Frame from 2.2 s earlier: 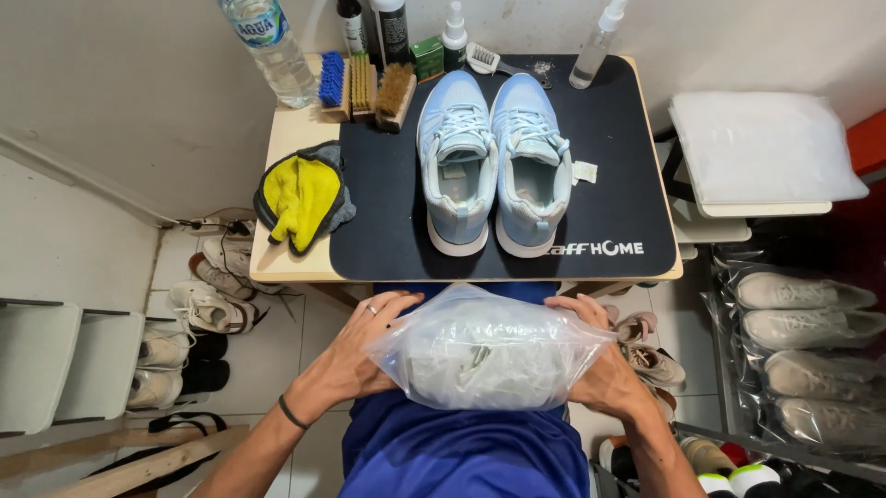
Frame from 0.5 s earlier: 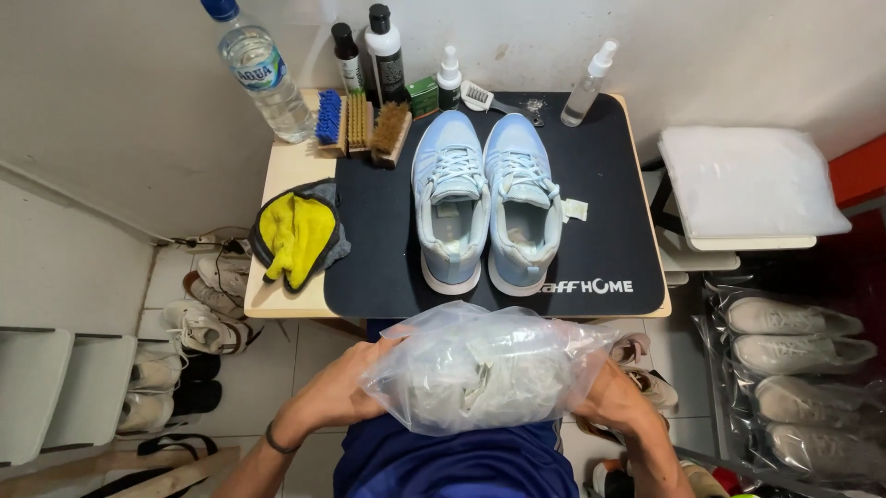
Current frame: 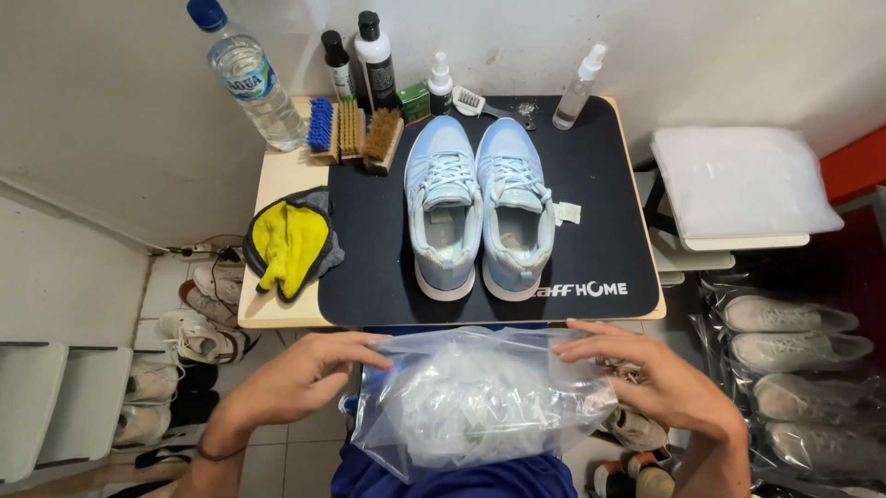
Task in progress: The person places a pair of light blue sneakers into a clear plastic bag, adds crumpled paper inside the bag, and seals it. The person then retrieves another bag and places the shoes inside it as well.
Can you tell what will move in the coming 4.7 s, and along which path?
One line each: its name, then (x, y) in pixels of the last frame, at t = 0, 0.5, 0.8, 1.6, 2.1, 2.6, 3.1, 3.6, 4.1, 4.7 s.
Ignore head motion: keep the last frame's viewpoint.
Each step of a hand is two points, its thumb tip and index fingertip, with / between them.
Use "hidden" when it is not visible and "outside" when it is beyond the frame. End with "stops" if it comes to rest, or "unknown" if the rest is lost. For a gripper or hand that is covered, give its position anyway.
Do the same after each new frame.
clear zip bag filled with white packets: (478, 401) (481, 380) stops
empty clear plastic bag: hidden hidden hidden hidden hidden (747, 173) (830, 186) (798, 230) outside outside
left hand: (338, 374)/(392, 369) (437, 283)/(439, 237) (453, 262)/(450, 245) (567, 192)/(564, 179) (649, 209)/(642, 206) (712, 208)/(714, 178) (743, 201)/(720, 202) (704, 222)/(699, 215) (696, 236)/(724, 200) (766, 207)/(763, 198)
right hand: (610, 379)/(560, 362) (549, 261)/(545, 233) (523, 273)/(526, 250) (695, 175)/(689, 167) (691, 200)/(703, 202) (730, 195)/(730, 199) (767, 213)/(758, 221) (802, 232)/(808, 228) outside outside

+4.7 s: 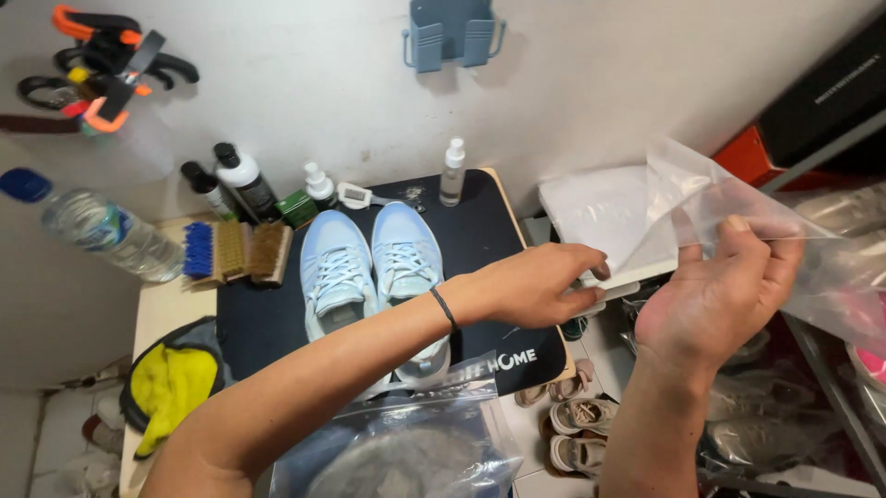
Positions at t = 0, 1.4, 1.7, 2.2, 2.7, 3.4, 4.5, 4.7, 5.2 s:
clear zip bag filled with white packets: (401, 454) (401, 454) (401, 454) (432, 471) (435, 484) outside (628, 229) (635, 208) (641, 212)
empty clear plastic bag: (748, 242) (332, 293) (295, 305) (287, 300) stops
left hand: (601, 295)/(602, 280) (43, 379)/(111, 332) (116, 420)/(89, 386) outside outside outside (613, 166)/(577, 181) (609, 160)/(559, 171) (590, 184)/(566, 199)
right hand: (730, 233)/(740, 239) (250, 395)/(253, 388) (372, 369)/(373, 380) (477, 436)/(478, 419) (460, 455)/(475, 463) outside/(473, 472) (715, 202)/(685, 206) (720, 178)/(692, 179) (736, 171)/(698, 171)

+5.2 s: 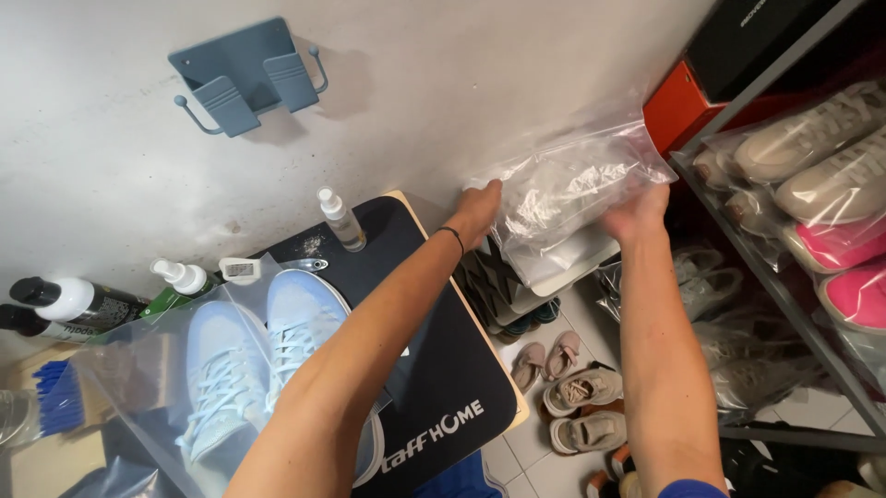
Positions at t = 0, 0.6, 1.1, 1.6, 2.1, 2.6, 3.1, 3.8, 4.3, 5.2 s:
clear zip bag filled with white packets: (574, 187) (572, 195) (577, 209) (574, 208) stops
empty clear plastic bag: (173, 408) (173, 408) (173, 408) (173, 408) (173, 408) (232, 415) (256, 416) (233, 424) (196, 457) (202, 439)
left hand: (500, 188)/(484, 203) (471, 195)/(473, 207) (501, 235)/(495, 210) (493, 232)/(489, 189) (442, 230)/(441, 206) outside/(70, 465) outside outside outside (182, 394)/(179, 391)
right hand: (654, 138)/(617, 141) (520, 172)/(545, 151) (525, 173)/(541, 158) (539, 165)/(558, 149) (520, 168)/(526, 167) (295, 343)/(324, 369) (327, 394)/(335, 398) (330, 413)/(336, 403) (297, 379)/(294, 404) (243, 393)/(262, 382)

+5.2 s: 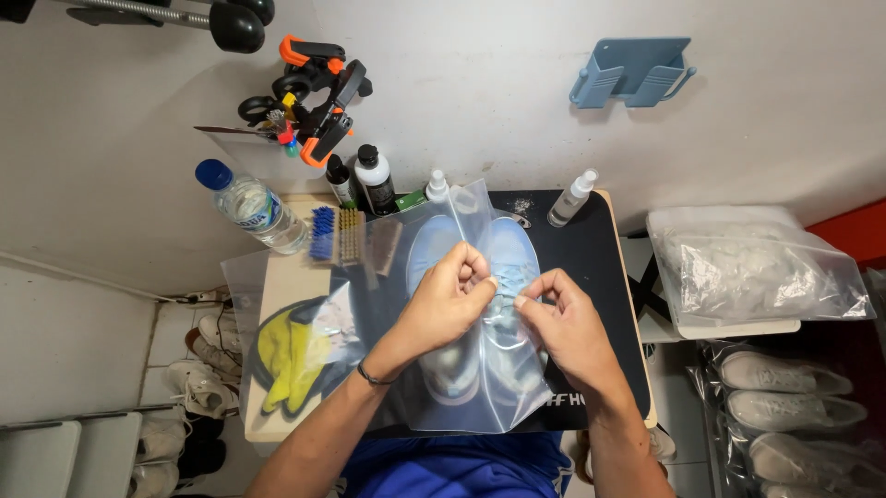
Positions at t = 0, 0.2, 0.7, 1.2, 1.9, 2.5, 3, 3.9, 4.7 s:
empty clear plastic bag: (401, 315) (405, 316) (399, 319) (401, 321) (398, 317) (400, 322) (408, 328) (431, 341) (431, 347)
left hand: (491, 283)/(485, 279) (497, 301)/(493, 295) (481, 269)/(459, 285) (483, 285)/(469, 282) (471, 271)/(457, 293) (479, 263)/(460, 275) (475, 209)/(489, 211) (483, 214)/(494, 214) (480, 229)/(488, 215)
right hand: (517, 301)/(527, 300) (498, 281)/(495, 269) (491, 279)/(493, 285) (473, 263)/(474, 272) (478, 258)/(478, 272) (471, 265)/(482, 251) (483, 251)/(477, 249) (482, 235)/(486, 257) (488, 231)/(492, 277)

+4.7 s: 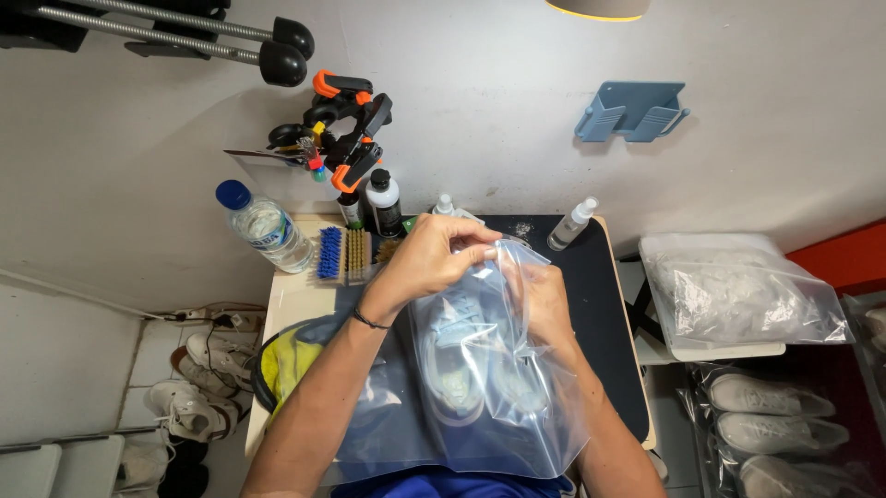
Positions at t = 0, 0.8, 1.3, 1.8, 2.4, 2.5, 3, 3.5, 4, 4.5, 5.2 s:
empty clear plastic bag: (443, 367) (438, 363) (448, 332) (446, 332) (438, 344) (437, 343) (437, 335) (421, 337) (421, 339) stops
light blue sneaker: (518, 336) (518, 336) (518, 336) (518, 336) (518, 336) (518, 336) (518, 336) (519, 328) (527, 328) (588, 312) (584, 299)
left hand: (493, 251)/(501, 239) (496, 232)/(499, 235) (483, 198)/(487, 200) (479, 193)/(484, 196) (486, 227)/(481, 193) (517, 257)/(497, 244) (474, 313)/(478, 291) (465, 302)/(471, 304) (473, 302)/(473, 303) (480, 307)/(477, 301) (482, 300)/(476, 281)
right hand: (498, 253)/(501, 297) (487, 326)/(510, 270) (494, 360)/(530, 276) (507, 418)/(551, 286) (510, 316)/(520, 312) (501, 312)/(509, 312) (524, 314)/(527, 287) (511, 418)/(531, 377) (524, 413)/(552, 385) (599, 342)/(676, 312) (593, 319)/(700, 277)

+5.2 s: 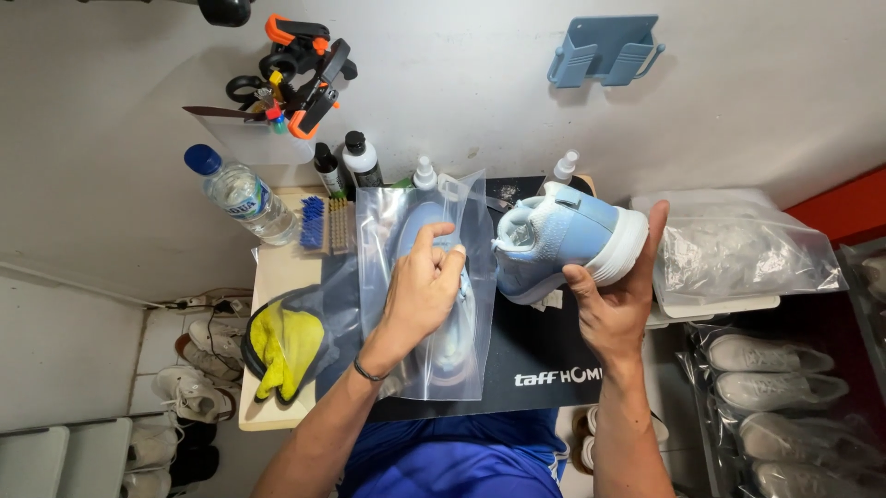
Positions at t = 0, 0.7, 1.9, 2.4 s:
empty clear plastic bag: (404, 297) (404, 293) (408, 320) (417, 327)
light blue sneaker: (561, 245) (582, 231) (548, 257) (546, 256)
left hand: (458, 251)/(453, 235) (453, 254)/(450, 233) (479, 263)/(484, 230) (474, 260)/(485, 292)
right hand: (567, 262)/(671, 209) (574, 261)/(658, 211) (581, 293)/(593, 254) (579, 290)/(589, 246)

